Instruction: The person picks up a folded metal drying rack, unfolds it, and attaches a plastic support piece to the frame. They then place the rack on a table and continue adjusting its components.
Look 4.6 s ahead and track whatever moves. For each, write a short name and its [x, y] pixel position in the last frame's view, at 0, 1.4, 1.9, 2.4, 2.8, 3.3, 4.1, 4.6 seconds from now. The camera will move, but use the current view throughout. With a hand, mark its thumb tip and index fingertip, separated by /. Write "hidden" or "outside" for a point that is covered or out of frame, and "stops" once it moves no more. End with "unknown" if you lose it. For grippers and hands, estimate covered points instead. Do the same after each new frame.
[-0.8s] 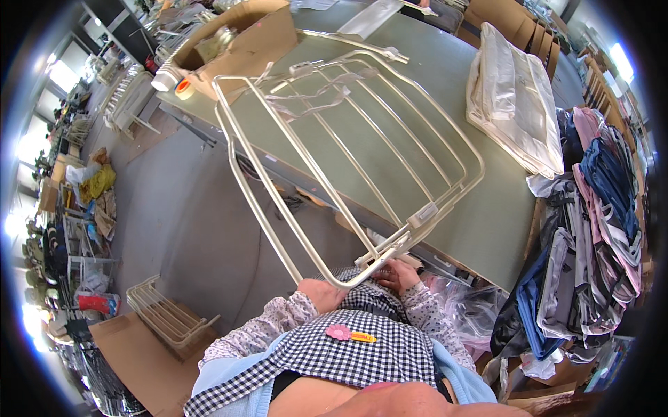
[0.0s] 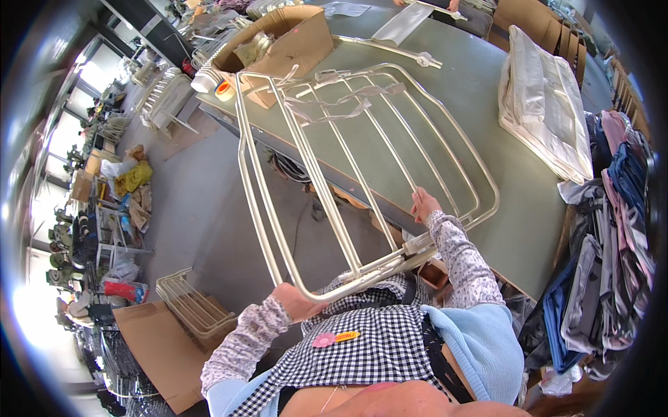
cream metal folding rack: [355, 177] [398, 196] [395, 189] [387, 165] [389, 151] [392, 169] [402, 162] [403, 158]
left hand: [324, 307]/[316, 302] [393, 311]/[378, 313] [395, 311]/[380, 313] [391, 310]/[387, 308] [410, 306]/[405, 301] [374, 328]/[392, 326] [331, 106]/[318, 101] [332, 111]/[328, 117]
right hand: [413, 194]/[415, 194] [463, 220]/[460, 212] [454, 240]/[452, 234] [460, 234]/[463, 221] [467, 211]/[457, 217] [484, 213]/[483, 222] [488, 235]/[492, 241] [494, 245]/[503, 251]

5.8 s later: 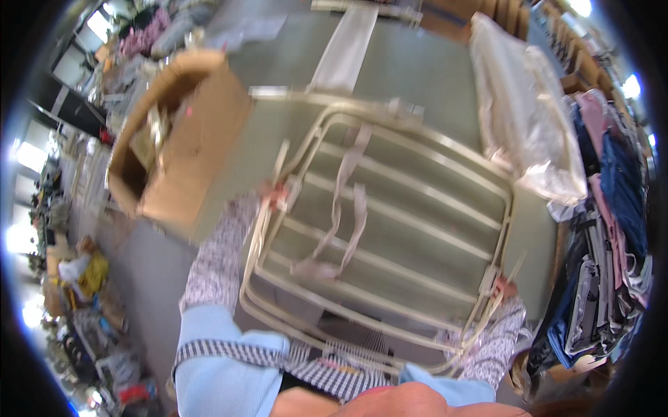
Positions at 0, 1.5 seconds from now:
cream metal folding rack: [381, 229] [357, 230]
left hand: [285, 193]/[280, 193] [273, 251]/[267, 241]
right hand: [499, 275]/[497, 278] [351, 320]/[353, 323]

